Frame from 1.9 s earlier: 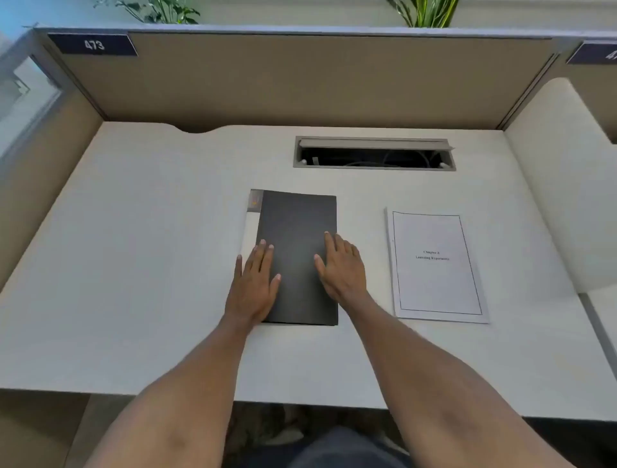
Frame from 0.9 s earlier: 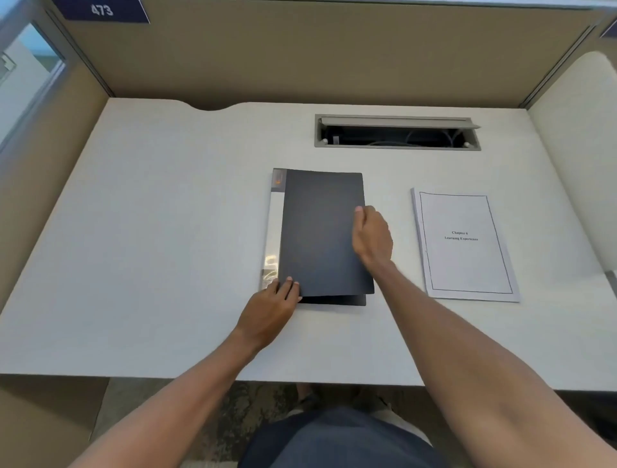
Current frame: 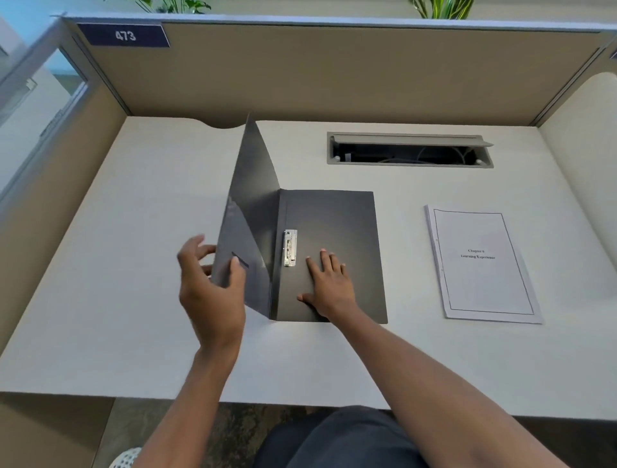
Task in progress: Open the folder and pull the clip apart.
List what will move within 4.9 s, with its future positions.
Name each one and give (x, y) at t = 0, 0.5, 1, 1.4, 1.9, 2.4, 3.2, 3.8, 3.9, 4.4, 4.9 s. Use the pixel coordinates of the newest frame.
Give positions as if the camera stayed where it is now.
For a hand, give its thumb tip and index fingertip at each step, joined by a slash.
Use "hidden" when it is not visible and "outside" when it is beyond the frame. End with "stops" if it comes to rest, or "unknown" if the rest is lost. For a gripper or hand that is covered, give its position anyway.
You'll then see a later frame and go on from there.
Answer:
dark gray clip folder: (299, 249) (284, 248) stops
left hand: (238, 259)/(203, 237) (200, 273)/(164, 251) (229, 273)/(216, 259) (303, 266)/(280, 228) (308, 272)/(284, 231) (298, 270)/(283, 231) (308, 272)/(284, 232) (311, 274)/(286, 232) (306, 271)/(280, 231) (308, 272)/(282, 231) (308, 273)/(283, 238)
right hand: (299, 293)/(310, 254) (300, 290)/(315, 253) (302, 290)/(316, 253) (304, 290)/(315, 251) (299, 253)/(315, 236) (289, 256)/(314, 235) (287, 244)/(302, 231) (302, 216)/(298, 218) (297, 214)/(291, 215) (302, 216)/(299, 223) (320, 230)/(319, 215)

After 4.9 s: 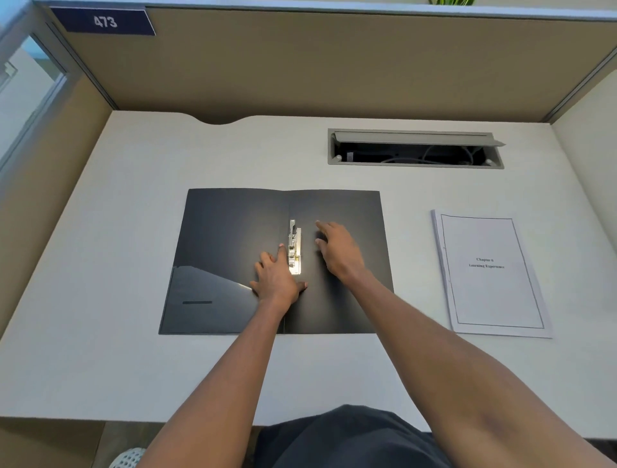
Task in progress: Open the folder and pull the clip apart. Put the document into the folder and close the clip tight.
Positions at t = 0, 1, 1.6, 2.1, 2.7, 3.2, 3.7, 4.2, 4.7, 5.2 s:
white printed document: (489, 270) (489, 270) (492, 273) (494, 276) (491, 272) (460, 262) (391, 262) (355, 257) (342, 257) (339, 259)
left hand: (309, 285)/(282, 246) (449, 270)/(425, 257) (466, 278)/(452, 279) (456, 283)/(461, 275) (457, 279)/(452, 275) (419, 271)/(416, 267) (340, 274)/(337, 268) (286, 285)/(273, 244) (289, 290)/(279, 247) (285, 285)/(280, 246)
right hand: (321, 239)/(319, 223) (508, 263)/(525, 248) (516, 278)/(535, 271) (512, 282)/(534, 274) (514, 283)/(535, 273) (508, 265)/(504, 260) (436, 269)/(430, 268) (396, 265)/(392, 264) (382, 262)/(379, 261) (378, 259)/(380, 262)

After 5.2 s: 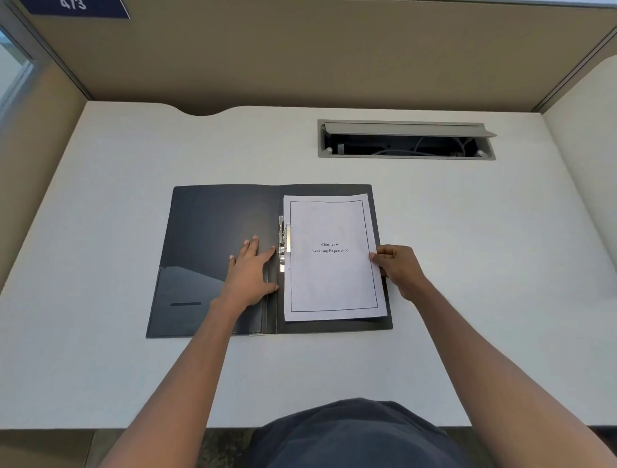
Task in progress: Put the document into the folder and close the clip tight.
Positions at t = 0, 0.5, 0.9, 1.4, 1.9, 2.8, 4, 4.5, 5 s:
left hand: (276, 283)/(271, 243) (278, 210)/(274, 199) (284, 198)/(288, 205) (281, 196)/(285, 201) (282, 198)/(289, 200) (278, 203)/(287, 200) (278, 206)/(287, 201) (283, 219)/(280, 223) (277, 231)/(283, 237)
right hand: (371, 255)/(372, 257) (371, 254)/(378, 253) (375, 252)/(374, 251) (373, 265)/(378, 252) (388, 305)/(388, 300) (368, 265)/(375, 250) (367, 273)/(370, 246) (371, 264)/(364, 249) (371, 265)/(370, 247)

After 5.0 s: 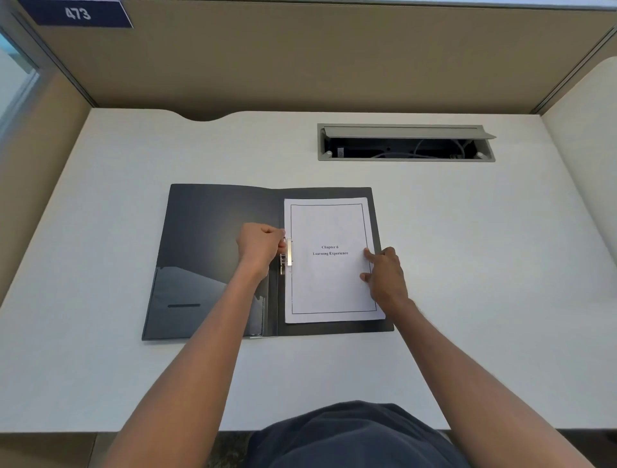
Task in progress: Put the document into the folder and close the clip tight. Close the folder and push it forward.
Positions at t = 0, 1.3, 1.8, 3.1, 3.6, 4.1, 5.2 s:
dark gray clip folder: (271, 260) (271, 260) (271, 260) (274, 260) (282, 259) (322, 258) (337, 264)
left hand: (278, 234)/(283, 239) (286, 270)/(277, 275) (280, 271)/(273, 274) (165, 234)/(160, 247) (201, 190)/(209, 201) (305, 232)/(312, 211) (338, 281)/(334, 249)
right hand: (371, 267)/(371, 250) (372, 271)/(373, 248) (369, 276)/(372, 249) (294, 312)/(303, 284) (263, 262)/(270, 239) (327, 216)/(327, 188) (358, 283)/(378, 259)

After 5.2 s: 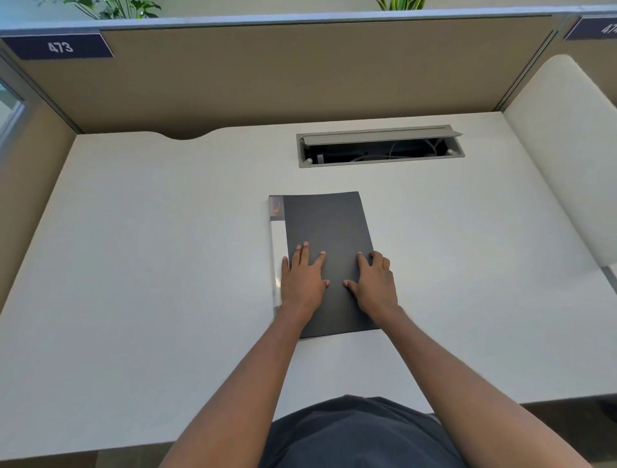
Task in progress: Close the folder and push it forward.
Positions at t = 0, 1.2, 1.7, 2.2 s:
dark gray clip folder: (324, 262) (329, 256) (281, 233) (255, 187)
left hand: (326, 279)/(320, 249) (281, 259)/(278, 247) (230, 237)/(228, 229) (211, 188)/(203, 183)
right hand: (345, 279)/(362, 255) (368, 264)/(378, 243) (317, 234)/(326, 212) (287, 186)/(295, 170)

